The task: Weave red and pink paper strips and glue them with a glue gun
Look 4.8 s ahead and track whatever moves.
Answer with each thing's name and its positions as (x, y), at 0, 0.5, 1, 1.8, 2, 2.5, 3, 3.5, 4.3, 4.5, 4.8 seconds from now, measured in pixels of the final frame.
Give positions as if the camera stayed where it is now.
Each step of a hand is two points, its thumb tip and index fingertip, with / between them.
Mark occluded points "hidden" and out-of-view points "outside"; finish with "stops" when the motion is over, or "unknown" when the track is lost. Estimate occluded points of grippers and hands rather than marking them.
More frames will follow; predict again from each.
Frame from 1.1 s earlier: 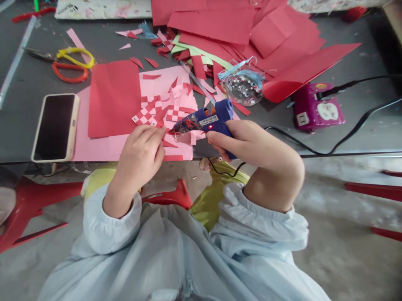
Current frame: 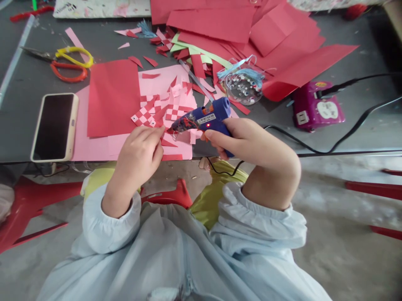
right hand: (200, 136)/(220, 145) (199, 135)/(220, 145) (200, 135)/(220, 144) (202, 134)/(224, 143) (200, 134)/(221, 143) (202, 135)/(223, 146) (203, 136)/(225, 145) stops

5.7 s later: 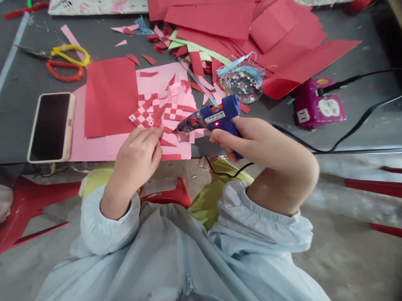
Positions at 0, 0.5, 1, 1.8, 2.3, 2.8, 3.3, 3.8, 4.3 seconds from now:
blue hot glue gun: (215, 115) (219, 116) (203, 116) (208, 114) (229, 106) (233, 101) (229, 103) (228, 103) (226, 104)
right hand: (208, 134)/(227, 143) (211, 136)/(236, 146) (197, 136)/(217, 142) (201, 135)/(222, 142) (217, 127)/(235, 136) (220, 122)/(236, 132) (215, 121)/(235, 134) stops

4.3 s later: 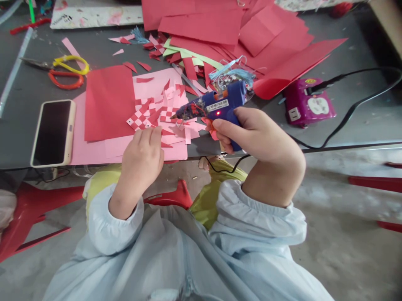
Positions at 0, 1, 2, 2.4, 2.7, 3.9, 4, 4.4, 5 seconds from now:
blue hot glue gun: (217, 106) (215, 107) (215, 104) (215, 105) (216, 105) (204, 104) (205, 104) (207, 104) (211, 102)
red and pink woven paper fish: (161, 132) (155, 124) (145, 130) (147, 128) (144, 126) (103, 129) (99, 129) stops
red and pink woven paper fish: (139, 119) (139, 119) (139, 119) (139, 119) (139, 119) (139, 119) (139, 119) (139, 119) (147, 133)
left hand: (156, 146)/(163, 130) (153, 145)/(165, 124) (130, 134)/(135, 128) (146, 138)/(145, 119) (138, 132)/(137, 115) unknown
right hand: (207, 124)/(225, 135) (205, 127)/(222, 135) (206, 124)/(222, 133) (206, 124)/(221, 134) (207, 124)/(222, 134) (196, 124)/(210, 135) (196, 124)/(210, 135) (200, 123)/(211, 133) (202, 122)/(215, 134)

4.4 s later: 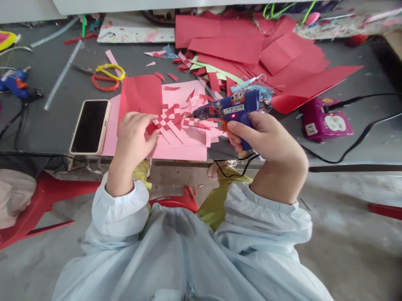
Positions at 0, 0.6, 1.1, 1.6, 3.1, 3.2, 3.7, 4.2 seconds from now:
blue hot glue gun: (232, 110) (235, 109) (233, 110) (237, 110) (237, 110) (238, 111) (234, 120) (217, 132)
red and pink woven paper fish: (165, 124) (171, 132) stops
left hand: (154, 130)/(157, 120) (164, 139)/(167, 131) (177, 142)/(175, 135) (177, 136)/(173, 140) (175, 142)/(174, 145) (176, 143)/(174, 146) (175, 139)/(172, 147) (171, 137)/(171, 141)
right hand: (223, 127)/(234, 136) (225, 126)/(237, 137) (222, 127)/(235, 137) (225, 127)/(239, 138) (223, 126)/(240, 138) (224, 126)/(240, 138) (223, 135)/(237, 144) (211, 147)/(232, 153)

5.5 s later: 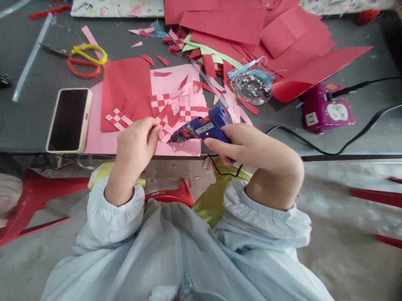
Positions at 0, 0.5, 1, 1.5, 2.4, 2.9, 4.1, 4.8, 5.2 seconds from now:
blue hot glue gun: (205, 128) (204, 128) (205, 126) (202, 125) (205, 127) (206, 126) (240, 114) (238, 115) (234, 116)
left hand: (158, 128)/(158, 133) (158, 128)/(159, 133) (159, 129)/(159, 134) (158, 129)/(159, 134) (159, 129)/(159, 135) (158, 129)/(158, 134) (156, 139)/(162, 141) (159, 148)/(166, 148) (157, 154)/(168, 149)
right hand: (200, 143)/(223, 150) (200, 143)/(224, 150) (200, 144)/(222, 149) (198, 142)/(219, 148) (198, 144)/(219, 149) (200, 143)/(222, 149) (229, 134)/(242, 145) (224, 135)/(242, 148) (223, 135)/(240, 146)

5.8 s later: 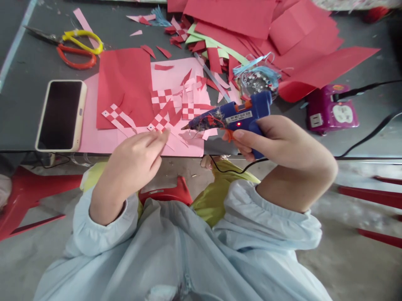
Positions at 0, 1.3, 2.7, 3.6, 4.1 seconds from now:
red and pink woven paper fish: (160, 125) (167, 133) (166, 124) (171, 127) (172, 127)
left hand: (156, 150)/(172, 141) (167, 147)/(177, 148) (166, 128)/(169, 127) (168, 124)/(169, 124) (171, 125)/(169, 128)
right hand: (225, 136)/(249, 151) (234, 134)/(246, 145) stops

